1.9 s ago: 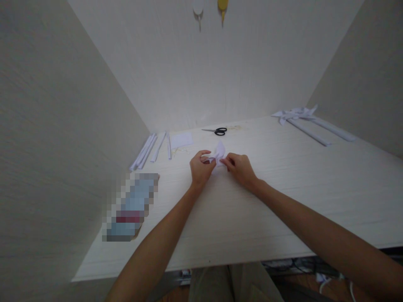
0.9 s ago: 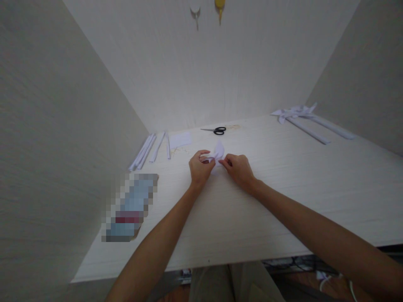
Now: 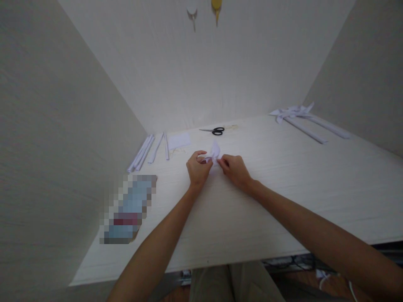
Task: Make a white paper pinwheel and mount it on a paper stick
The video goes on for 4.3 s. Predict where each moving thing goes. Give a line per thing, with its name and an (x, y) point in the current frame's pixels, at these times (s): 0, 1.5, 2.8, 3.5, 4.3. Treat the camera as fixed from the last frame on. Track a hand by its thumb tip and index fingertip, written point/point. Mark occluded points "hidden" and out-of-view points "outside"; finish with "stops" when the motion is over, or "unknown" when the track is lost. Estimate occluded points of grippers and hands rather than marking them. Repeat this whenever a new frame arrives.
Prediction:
right hand: (219, 160)/(221, 168) (218, 160)/(221, 168) (215, 167)/(214, 163) (215, 165)/(218, 164) (216, 165)/(214, 165)

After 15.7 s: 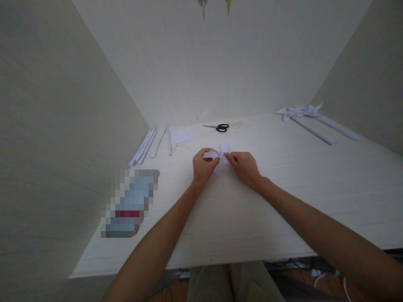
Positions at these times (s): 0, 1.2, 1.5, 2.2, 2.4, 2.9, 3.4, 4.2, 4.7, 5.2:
left hand: (218, 159)/(214, 151) (216, 159)/(215, 152) (217, 159)/(215, 152) (216, 157)/(213, 151) (216, 158)/(213, 151) (216, 158)/(214, 151) (216, 156)/(219, 153) (217, 154)/(220, 155) (217, 154)/(220, 158) (216, 154)/(218, 160)
right hand: (225, 154)/(230, 166) (231, 150)/(236, 159) (229, 151)/(233, 159) (224, 155)/(230, 164) (225, 155)/(231, 166) (225, 156)/(229, 166) (224, 159)/(226, 160) stops

